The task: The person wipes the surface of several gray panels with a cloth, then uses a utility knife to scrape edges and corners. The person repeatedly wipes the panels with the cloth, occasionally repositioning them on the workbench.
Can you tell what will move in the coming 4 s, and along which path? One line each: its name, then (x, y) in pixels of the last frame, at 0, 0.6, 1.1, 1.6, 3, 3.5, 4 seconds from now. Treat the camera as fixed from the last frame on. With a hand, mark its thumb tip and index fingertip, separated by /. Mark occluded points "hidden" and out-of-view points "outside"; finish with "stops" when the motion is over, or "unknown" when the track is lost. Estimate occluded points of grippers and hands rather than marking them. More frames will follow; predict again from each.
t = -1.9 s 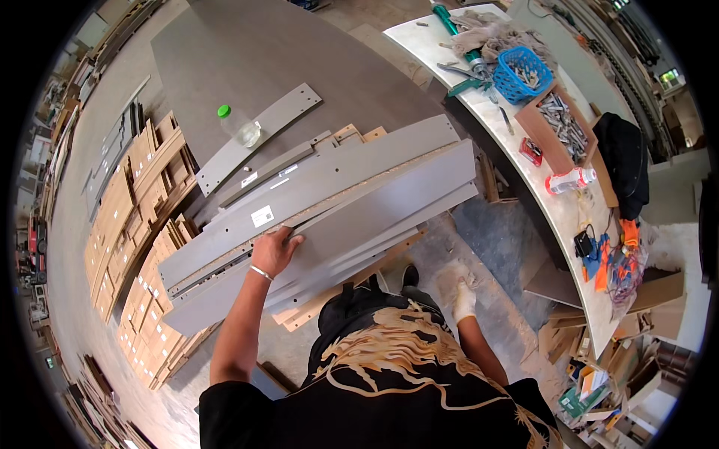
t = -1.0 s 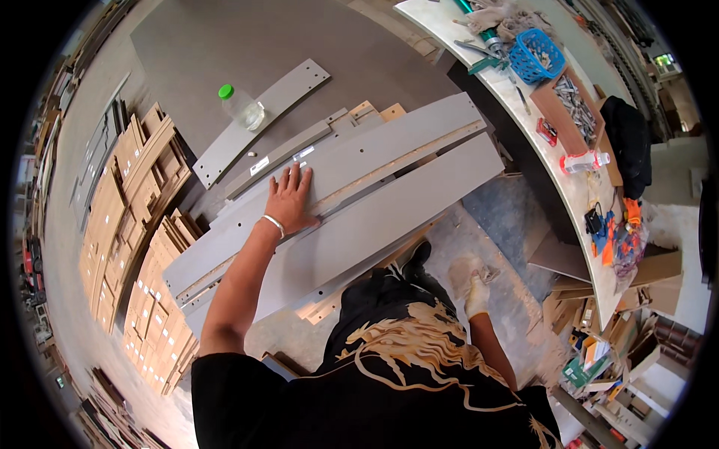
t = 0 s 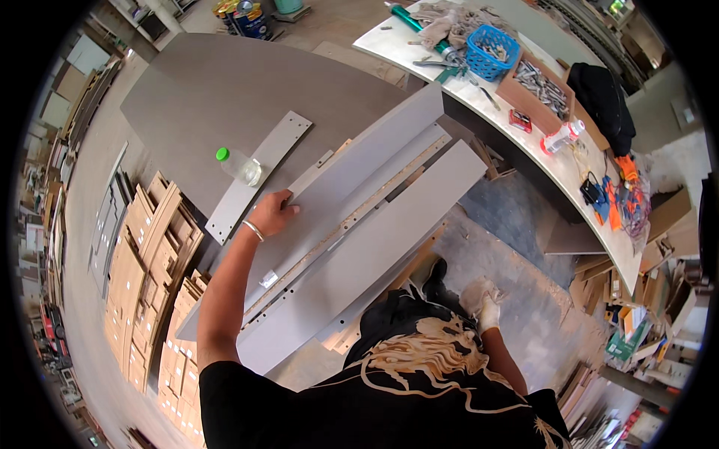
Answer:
long gray panel: (359, 258) (359, 258) (359, 258) (359, 258) (309, 312) (299, 315) (318, 321)
long gray panel: (315, 196) (332, 212) (341, 208) (340, 211) (285, 282) (281, 288) (281, 288)
beige wiping cloth: (477, 295) (468, 283) (402, 281) (400, 277) (410, 207) (409, 210) (409, 203)
left hand: (298, 210)/(289, 206) (306, 213)/(298, 209) (323, 228)/(303, 207) (336, 246)/(310, 225) (317, 253)/(289, 247) (308, 257)/(281, 252) (358, 304)/(329, 298)
right hand: (486, 290)/(483, 288) (475, 282)/(472, 281) (404, 261)/(402, 270) (395, 258)/(392, 267) (418, 178)/(403, 192) (409, 181)/(404, 196) (402, 175)/(401, 192)

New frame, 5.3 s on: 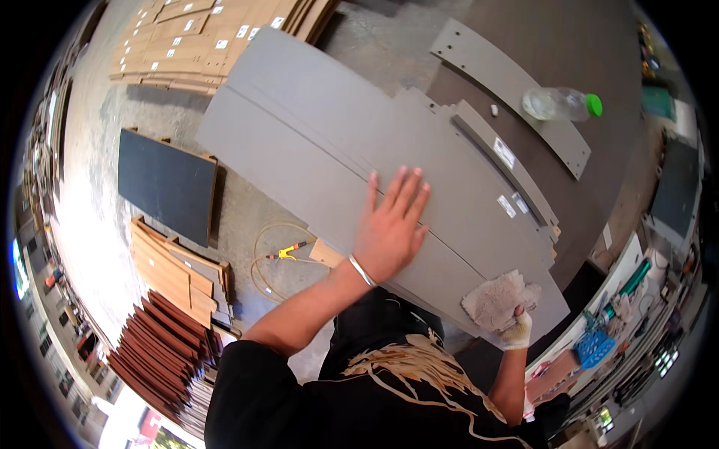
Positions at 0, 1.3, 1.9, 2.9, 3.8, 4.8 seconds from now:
beige wiping cloth: (497, 301) (530, 313) (542, 249) (539, 255) stops
utility knife blade: hidden hidden hidden (539, 339) (516, 329) (506, 335)
left hand: (422, 231)/(425, 186) (458, 186)/(471, 158) (447, 175)/(460, 148) (456, 171)/(466, 141) (450, 158)/(464, 131) (453, 161)/(470, 140)
right hand: (523, 307)/(507, 285) (539, 327)/(544, 315) (557, 274)/(541, 253) (543, 340)/(545, 333) (516, 340)/(516, 336) (504, 337)/(500, 340)

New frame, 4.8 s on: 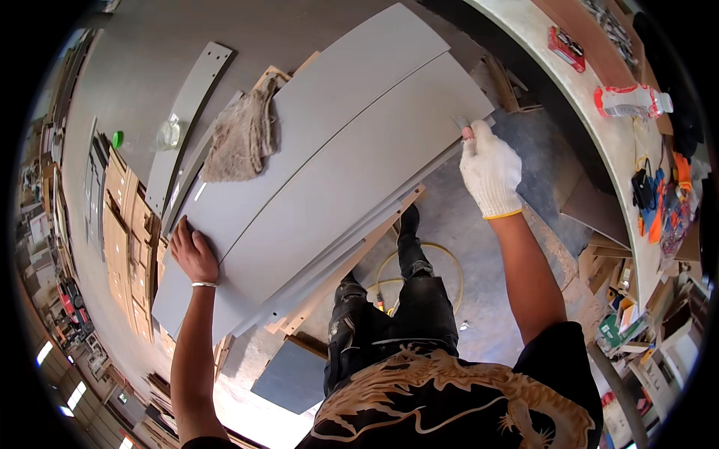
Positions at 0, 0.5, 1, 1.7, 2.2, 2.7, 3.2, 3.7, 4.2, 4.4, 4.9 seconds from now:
long gray panel: (331, 196) (331, 196) (331, 196) (331, 196) (331, 196) (331, 196) (331, 196) (331, 196) (331, 196) (331, 196) (310, 190)
utility knife blade: (464, 126) (330, 227) (308, 251) (251, 296) (279, 281) (230, 323) (213, 336) (210, 341) (202, 347) (205, 347) (213, 348)
left hand: (194, 232)/(183, 216) (205, 215)/(191, 201) (231, 252)/(212, 219) (241, 250)/(231, 220) unknown
right hand: (463, 132)/(474, 137) (331, 236)/(346, 237) (309, 259)/(323, 255) (257, 305)/(265, 302) (276, 287)/(291, 284) (236, 331)/(240, 331) (223, 347)/(223, 344) (217, 349)/(219, 351) (211, 359)/(211, 356) (216, 358)/(219, 355) (207, 352)/(210, 348)

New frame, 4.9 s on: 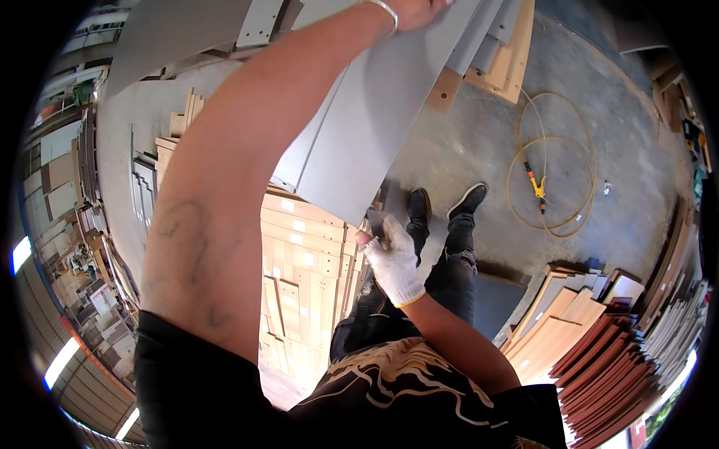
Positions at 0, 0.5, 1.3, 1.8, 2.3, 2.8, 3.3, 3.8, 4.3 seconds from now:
long gray panel: (421, 39) (436, 12) (434, 47) (442, 56) (443, 57) (441, 51) (439, 44) (448, 55) (449, 54)
utility knife blade: (374, 222) (384, 207) (440, 213) (445, 210) (449, 210) (441, 210) (400, 204) (390, 199) (375, 188)
right hand: (362, 237)/(367, 227) (375, 218)/(380, 209) (430, 239)/(437, 233) (444, 236)/(449, 228) (448, 236)/(450, 231) (431, 236)/(439, 231) (391, 225)/(401, 223) (376, 217)/(391, 220) (367, 216)/(378, 216)

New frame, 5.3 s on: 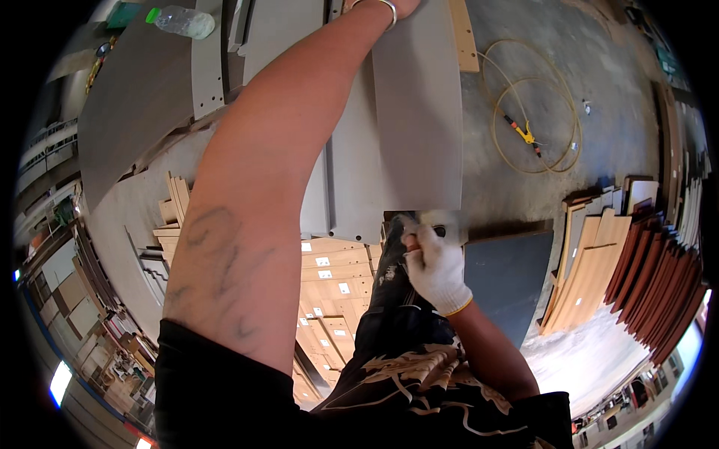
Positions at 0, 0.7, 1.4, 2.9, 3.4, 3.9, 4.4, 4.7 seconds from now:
long gray panel: (416, 51) (403, 31) (403, 31) outside outside outside outside outside
long gray panel: (286, 28) (295, 44) (308, 22) (329, 64) stops
utility knife blade: (408, 224) (415, 194) (434, 60) outside outside hidden hidden hidden
left hand: outside (290, 124)/(251, 107) (339, 115)/(268, 95) outside outside outside outside/(351, 4) outside/(352, 1)
right hand: (412, 242)/(415, 239) (426, 210)/(432, 211) (437, 75)/(430, 80) outside outside unknown

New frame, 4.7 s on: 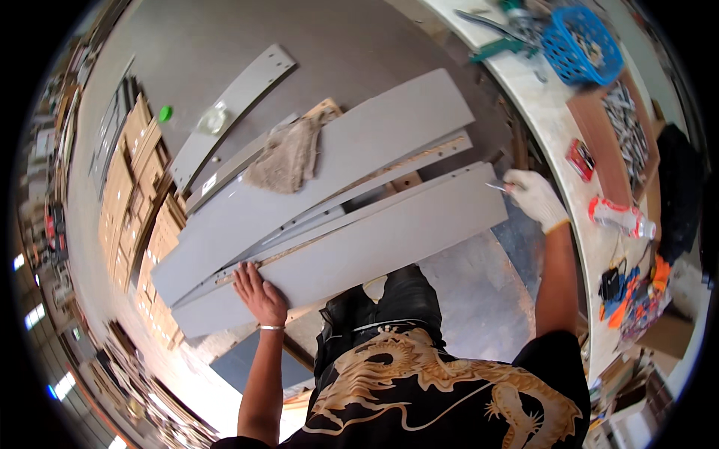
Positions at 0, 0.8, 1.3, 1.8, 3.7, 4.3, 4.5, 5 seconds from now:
long gray panel: (348, 253) (278, 284) (280, 273) (270, 275) (273, 277) (287, 279) (285, 280) (313, 279)
utility knife blade: (497, 186) (286, 262) (190, 309) (179, 303) (201, 305) (223, 298) (243, 292) (331, 269)
left hand: (266, 280)/(248, 262) (263, 307)/(256, 317) (267, 303)/(270, 301) (267, 307)/(272, 305) (265, 310)/(266, 306) (265, 307)/(264, 304) (265, 308)/(263, 305) (253, 313)/(255, 309)
right hand: (509, 186)/(509, 184) (294, 260)/(286, 259) (186, 303)/(190, 301) (172, 299)/(175, 295) (191, 296)/(194, 296) (216, 286)/(218, 288) (236, 280)/(235, 281) (331, 255)/(326, 258)

